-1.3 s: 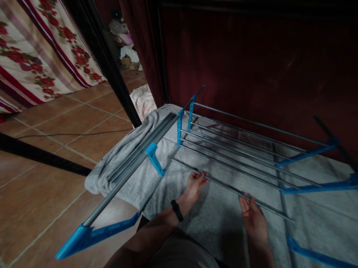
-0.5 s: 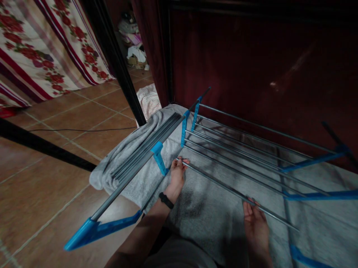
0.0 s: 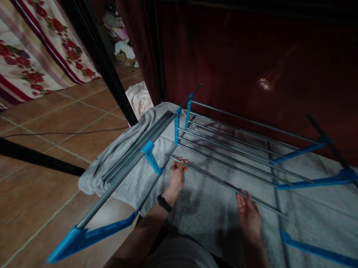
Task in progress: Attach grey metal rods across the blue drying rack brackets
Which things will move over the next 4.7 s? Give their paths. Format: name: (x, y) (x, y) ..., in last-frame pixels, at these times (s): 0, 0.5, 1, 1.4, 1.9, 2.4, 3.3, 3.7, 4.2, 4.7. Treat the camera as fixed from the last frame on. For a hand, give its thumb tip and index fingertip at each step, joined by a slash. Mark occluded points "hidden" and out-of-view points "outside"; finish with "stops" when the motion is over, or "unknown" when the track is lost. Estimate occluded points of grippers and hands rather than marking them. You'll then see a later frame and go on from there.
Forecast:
grey metal rod: (222, 182) (218, 182) (216, 179) (215, 179) (215, 179) (215, 179) (216, 180) (218, 180) (217, 180) (222, 182)
left hand: (184, 160)/(181, 161) (205, 175)/(200, 174) (203, 173)/(198, 173) (202, 173)/(198, 173) (202, 173)/(198, 173) (202, 173)/(198, 173) (203, 172)/(198, 174) (206, 174)/(200, 176) (211, 176)/(207, 176) (209, 173)/(202, 176)
right hand: (248, 197)/(248, 197) (246, 196)/(246, 196) (254, 198)/(255, 199) (253, 196)/(254, 197) (256, 198)/(257, 199) (275, 204)/(274, 207) (265, 201)/(268, 205) (260, 199)/(262, 204) (250, 196)/(253, 200) (247, 201)/(251, 201)

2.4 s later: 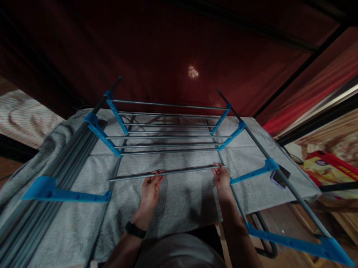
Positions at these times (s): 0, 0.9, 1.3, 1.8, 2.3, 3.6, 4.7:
left hand: (160, 173)/(155, 175) (159, 171)/(155, 176) (162, 171)/(158, 176) (168, 171)/(165, 173) (165, 170)/(161, 175) (160, 170)/(160, 175) (141, 172)/(137, 178)
right hand: (220, 164)/(221, 167) (214, 166)/(217, 168) (211, 167)/(214, 169) (204, 169)/(207, 170) (203, 174)/(206, 172) unknown

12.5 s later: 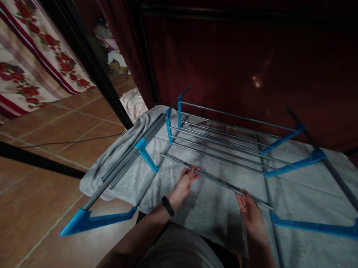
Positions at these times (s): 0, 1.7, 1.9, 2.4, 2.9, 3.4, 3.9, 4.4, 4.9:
grey metal rod: (210, 177) (218, 179) (212, 177) (211, 176) (211, 177) (212, 177) (213, 177) (208, 173) (215, 175)
left hand: (196, 168)/(194, 170) (198, 168)/(195, 170) (204, 173)/(200, 172) (209, 174)/(204, 175) (209, 173)/(204, 176) (209, 174)/(205, 176) (208, 175)/(205, 177) (207, 173)/(203, 173) (217, 172)/(214, 173)

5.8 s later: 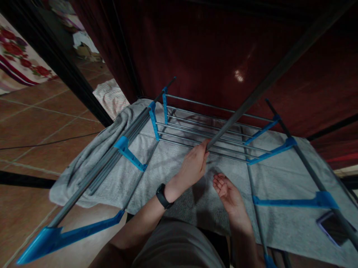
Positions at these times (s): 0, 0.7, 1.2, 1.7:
grey metal rod: (225, 129) (202, 158) (197, 167) (196, 169)
left hand: (208, 154)/(213, 141) (197, 163)/(208, 159) (190, 172)/(201, 170) (191, 171)/(198, 170)
right hand: (220, 178)/(220, 176) (229, 180)/(228, 178) (235, 179)/(238, 179) (235, 178)/(239, 181)

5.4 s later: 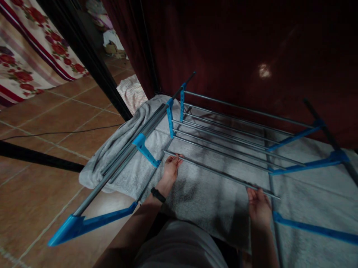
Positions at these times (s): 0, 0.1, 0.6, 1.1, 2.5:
left hand: (179, 155)/(177, 157) (180, 155)/(177, 158) (184, 158)/(179, 159) (193, 162)/(188, 164) (195, 162)/(189, 164)

